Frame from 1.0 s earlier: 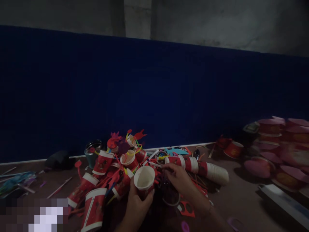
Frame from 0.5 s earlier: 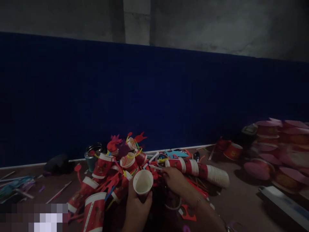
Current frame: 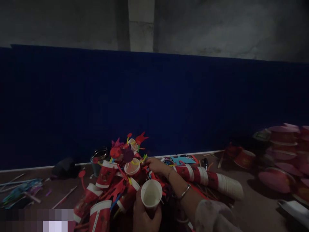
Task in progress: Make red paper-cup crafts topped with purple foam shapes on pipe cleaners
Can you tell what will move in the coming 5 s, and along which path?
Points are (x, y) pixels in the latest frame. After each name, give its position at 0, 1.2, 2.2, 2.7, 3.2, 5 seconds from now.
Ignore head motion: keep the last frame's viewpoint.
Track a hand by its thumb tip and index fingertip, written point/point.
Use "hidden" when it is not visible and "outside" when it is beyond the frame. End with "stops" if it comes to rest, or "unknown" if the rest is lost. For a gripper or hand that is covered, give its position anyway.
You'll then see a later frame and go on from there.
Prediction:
red paper cup with white inside: (151, 195) (153, 195) (154, 208) stops
bunch of green and purple pipe cleaners: hidden (150, 155) (169, 156) (162, 174) (156, 174) (159, 177)
left hand: (154, 203)/(143, 187) (155, 204)/(147, 188) (144, 193)/(146, 184) (148, 180)/(152, 177) (151, 185)/(155, 186) (151, 189)/(158, 189)
right hand: (145, 167)/(142, 167) (151, 158)/(153, 156) (169, 161)/(169, 172) (164, 180)/(165, 189) (163, 181)/(156, 185) (167, 185)/(161, 190)

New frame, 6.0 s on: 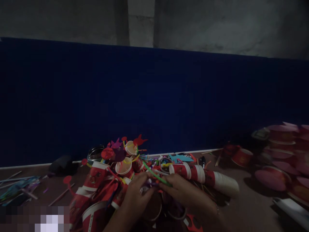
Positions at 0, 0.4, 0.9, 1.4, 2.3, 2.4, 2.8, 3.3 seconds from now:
bunch of green and purple pipe cleaners: (154, 175) (151, 176) (143, 174) (148, 174) (158, 187) (163, 187) (159, 183) (157, 186)
left hand: (151, 186)/(154, 178) (143, 171)/(145, 168) (136, 168)/(137, 165) (138, 168)/(140, 164) (138, 168)/(138, 163) (137, 167)/(136, 161) (160, 187)/(164, 188) (159, 186)/(162, 188)
right hand: (158, 181)/(160, 194) (154, 184)/(149, 189) (156, 187)/(153, 192) (164, 165)/(164, 166) (158, 183)/(154, 184) (163, 177)/(159, 180) (155, 178)/(156, 187) (150, 164)/(150, 161)

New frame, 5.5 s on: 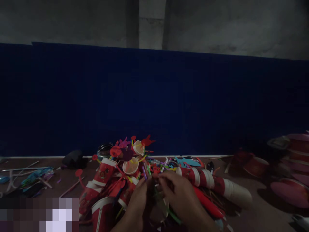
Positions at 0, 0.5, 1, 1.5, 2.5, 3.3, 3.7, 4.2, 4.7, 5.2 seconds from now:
bunch of green and purple pipe cleaners: (146, 179) (164, 197) (162, 197) (160, 196) (137, 188) (137, 181) (136, 181) (131, 182) (140, 170) (139, 168)
small roll of clear tape: hidden hidden hidden hidden hidden hidden hidden (149, 193) (149, 193) (150, 184)
left hand: (155, 176)/(156, 174) (171, 186)/(175, 188) (169, 185)/(172, 189) (167, 181)/(168, 187) (143, 167)/(144, 168) (142, 166)/(142, 168) (143, 168)/(142, 172) (137, 159)/(138, 162) (148, 169)/(148, 174) (146, 167)/(147, 171)
right hand: (161, 178)/(155, 178) (160, 170)/(162, 182) (158, 173)/(160, 185) (157, 174)/(157, 182) (168, 185)/(169, 193) (142, 203)/(147, 210) (135, 205)/(140, 207) (163, 195)/(162, 196) (157, 192)/(151, 196) (152, 188)/(148, 185)

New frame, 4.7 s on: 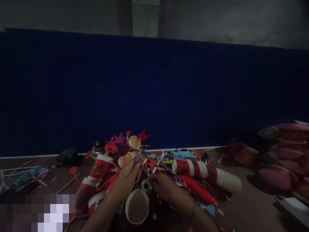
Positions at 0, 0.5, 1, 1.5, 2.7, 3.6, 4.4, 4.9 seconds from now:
bunch of green and purple pipe cleaners: (136, 164) (135, 162) (142, 169) (142, 168) (142, 169) (144, 171) (142, 170) (145, 172)
small roll of clear tape: (146, 186) (145, 177) (151, 172) (151, 173) (152, 174) (153, 174) (152, 172) (153, 176)
left hand: (143, 163)/(143, 168) (141, 161)/(142, 165) (149, 172)/(151, 164) (151, 172)/(152, 162) (152, 174)/(153, 163) (152, 176)/(153, 170) (152, 175)/(152, 163) (153, 178)/(154, 171)
right hand: (153, 184)/(147, 189) (148, 181)/(144, 179) (152, 172)/(150, 172) (151, 173)/(152, 176) (157, 177)/(154, 177) (156, 176)/(155, 179) (154, 175)/(155, 177) (156, 178)/(155, 183)

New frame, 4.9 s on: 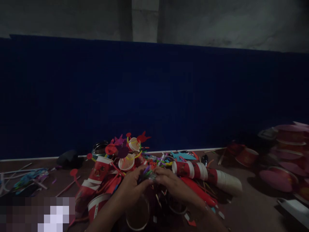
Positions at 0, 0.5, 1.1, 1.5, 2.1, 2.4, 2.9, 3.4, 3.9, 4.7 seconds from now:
bunch of green and purple pipe cleaners: (145, 174) (142, 172) (146, 174) (144, 173) (142, 173) (143, 173) (145, 175) (138, 168) (142, 169) hidden
small roll of clear tape: (153, 177) (152, 177) (154, 178) (153, 178) (153, 177) (153, 178) (154, 180) (151, 171) (154, 173) (160, 174)
left hand: (153, 180)/(154, 172) (153, 180)/(153, 169) (153, 181)/(153, 178) (152, 181)/(153, 176) (151, 178)/(152, 174) (152, 180)/(153, 176) (153, 180)/(153, 179) (149, 172)/(147, 163) (148, 173)/(148, 174) unknown
right hand: (156, 180)/(155, 184) (155, 179)/(156, 183) (157, 180)/(159, 184) (157, 180)/(156, 184) (160, 182)/(154, 184) (156, 183)/(154, 185) (156, 183)/(154, 186) (154, 181)/(147, 176) (153, 180)/(146, 176) (153, 175)/(151, 169)

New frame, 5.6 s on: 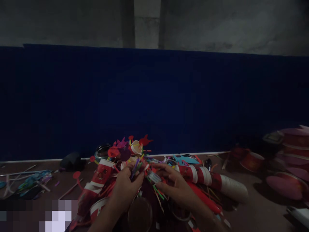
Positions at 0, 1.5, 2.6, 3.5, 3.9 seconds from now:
bunch of green and purple pipe cleaners: (135, 169) (141, 175) (139, 173) (155, 186) (151, 183)
small roll of clear tape: (154, 178) (156, 174) (162, 179) (165, 171) (164, 170)
left hand: (145, 172)/(145, 167) (149, 174)/(151, 174) (152, 174)/(151, 173) (164, 183)/(168, 189) (160, 178)/(162, 185)
right hand: (156, 184)/(152, 165) (160, 182)/(153, 163) (159, 177)/(155, 178) (160, 176)/(161, 165) (165, 166)/(161, 166)

